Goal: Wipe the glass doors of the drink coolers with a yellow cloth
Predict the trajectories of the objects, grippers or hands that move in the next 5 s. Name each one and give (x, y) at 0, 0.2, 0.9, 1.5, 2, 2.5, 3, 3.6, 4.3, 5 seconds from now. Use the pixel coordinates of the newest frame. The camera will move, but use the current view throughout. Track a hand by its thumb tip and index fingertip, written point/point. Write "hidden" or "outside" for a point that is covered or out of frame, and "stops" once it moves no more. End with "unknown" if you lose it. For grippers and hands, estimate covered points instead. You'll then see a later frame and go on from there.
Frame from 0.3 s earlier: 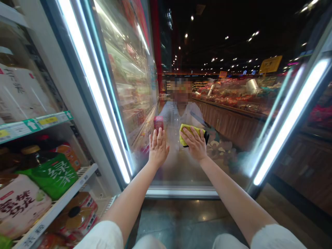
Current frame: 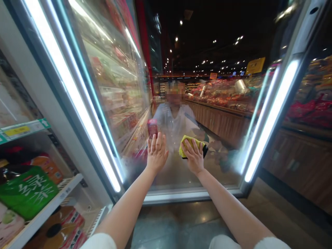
yellow cloth with black backing: (192, 147) (203, 137) (217, 146) (238, 137) (248, 134) (251, 134) (268, 148) (267, 141) (258, 154) (247, 146)
left hand: (167, 150)/(165, 136) (173, 149)/(172, 135) unknown
right hand: (189, 152)/(182, 142) (199, 145)/(192, 134) (214, 152)/(207, 142) (234, 146)/(228, 135) (245, 144)/(243, 130) (247, 142)/(251, 126) (267, 153)/(258, 142) (269, 149)/(260, 137) (259, 161)/(257, 148) (244, 154)/(248, 142)

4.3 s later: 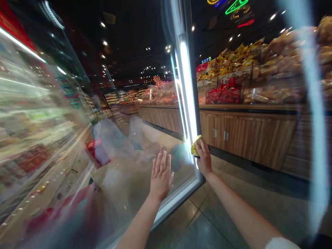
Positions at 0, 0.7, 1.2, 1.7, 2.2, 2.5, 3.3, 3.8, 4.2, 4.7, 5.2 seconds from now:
yellow cloth with black backing: (197, 146) (185, 142) (181, 150) (173, 157) (155, 172) (146, 169) (138, 193) (129, 203) (106, 209) (82, 224) (64, 231)
left hand: (172, 171)/(170, 155) (168, 180)/(166, 165) (161, 183)/(158, 170) (148, 195)/(145, 180) (130, 208)/(127, 192) (117, 216)/(112, 200) (99, 230)/(92, 213) (86, 243)/(72, 227) outside/(68, 237) outside outside
right hand: (200, 152)/(194, 140) (185, 151)/(184, 138) (180, 157)/(183, 144) (171, 165)/(170, 151) (157, 179)/(145, 171) (149, 179)/(141, 167) (141, 201)/(124, 196) (132, 210)/(114, 209) (107, 222)/(89, 217) (83, 237)/(49, 244) (64, 246)/outside

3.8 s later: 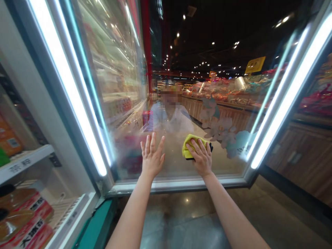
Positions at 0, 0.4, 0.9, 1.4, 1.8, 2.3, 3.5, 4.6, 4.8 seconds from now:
yellow cloth with black backing: (195, 147) (182, 140) (172, 138) (162, 136) (159, 135) (150, 137) (128, 145) (115, 147) (116, 147)
left hand: (163, 154)/(164, 138) (157, 160)/(160, 142) (149, 161)/(152, 145) (142, 159)/(136, 142) (133, 160)/(125, 142) (130, 163)/(122, 145) (111, 167)/(100, 149) (97, 175)/(92, 158) (98, 178)/(93, 161)
right hand: (194, 154)/(186, 144) (178, 150)/(175, 137) (168, 147)/(159, 137) (158, 146)/(148, 135) (150, 146)/(146, 133) (140, 148)/(134, 133) (123, 157)/(109, 154) (107, 162)/(97, 160) (104, 159)/(92, 153)

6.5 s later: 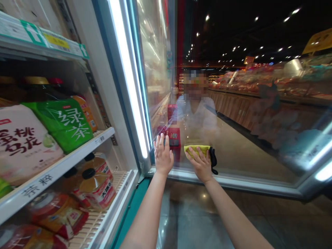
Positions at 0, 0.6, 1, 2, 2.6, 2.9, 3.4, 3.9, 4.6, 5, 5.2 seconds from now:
yellow cloth with black backing: (199, 154) (216, 151) (237, 152) (268, 155) (284, 147) (302, 153) (308, 151) (306, 156) (299, 165) (299, 156) (297, 163)
left hand: (170, 150)/(168, 136) (190, 147)/(192, 132) (204, 149)/(208, 133) (232, 158)/(240, 142) (247, 162)/(260, 148) (259, 165)/(274, 151) (269, 167)/(284, 153) (269, 170)/(283, 157) (263, 173)/(278, 160) stops
right hand: (194, 158)/(185, 151) (210, 157)/(201, 149) (224, 155)/(222, 146) (254, 158)/(256, 147) (269, 151)/(273, 138) (289, 153)/(300, 144) (301, 153)/(310, 142) (301, 158)/(309, 149) (294, 167)/(304, 159) (289, 163)/(295, 151) (291, 165)/(300, 156)

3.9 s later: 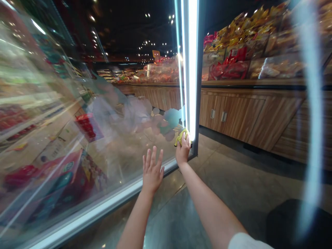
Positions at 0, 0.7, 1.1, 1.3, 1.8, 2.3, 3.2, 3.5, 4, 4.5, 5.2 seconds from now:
yellow cloth with black backing: (182, 138) (185, 144) (180, 139) (182, 144) (188, 129) (199, 126) (197, 141) (196, 150) (186, 150) (172, 156) (187, 156)
left hand: (162, 166)/(163, 151) (163, 168)/(165, 153) (164, 167)/(163, 152) (163, 167)/(163, 152) (172, 152)/(178, 138) (186, 147)/(189, 132) (183, 156)/(188, 142) (180, 160)/(185, 146) (168, 170)/(173, 155) (151, 181)/(155, 164) (142, 186)/(147, 169)
right hand: (180, 141)/(182, 131) (182, 147)/(186, 138) (177, 147)/(177, 136) (180, 148)/(182, 137) (190, 138)/(184, 128) (198, 135)/(198, 123) (197, 149)/(195, 137) (197, 157)/(194, 146) (185, 157)/(183, 146) (173, 163)/(173, 154) (185, 165)/(179, 158)

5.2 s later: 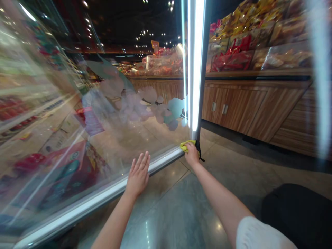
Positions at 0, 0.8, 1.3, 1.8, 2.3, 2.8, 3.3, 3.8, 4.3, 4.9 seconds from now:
yellow cloth with black backing: (188, 145) (166, 149) (155, 155) (139, 157) (131, 159) (122, 166) (114, 177) (89, 191) (48, 200) (57, 217)
left hand: (146, 172)/(151, 156) (139, 178)/(144, 163) (119, 190)/(127, 173) (107, 198)/(117, 179) (95, 207)/(103, 186) (87, 214)/(93, 192) (72, 225)/(73, 206) (55, 240)/(51, 220) outside/(39, 230) outside
right hand: (186, 154)/(180, 147) (162, 157)/(161, 145) (148, 164)/(144, 155) (134, 168)/(124, 161) (126, 170)/(115, 164) (117, 182)/(104, 176) (112, 188)/(95, 188) (86, 204)/(61, 208) (44, 217)/(8, 222) (50, 239)/outside

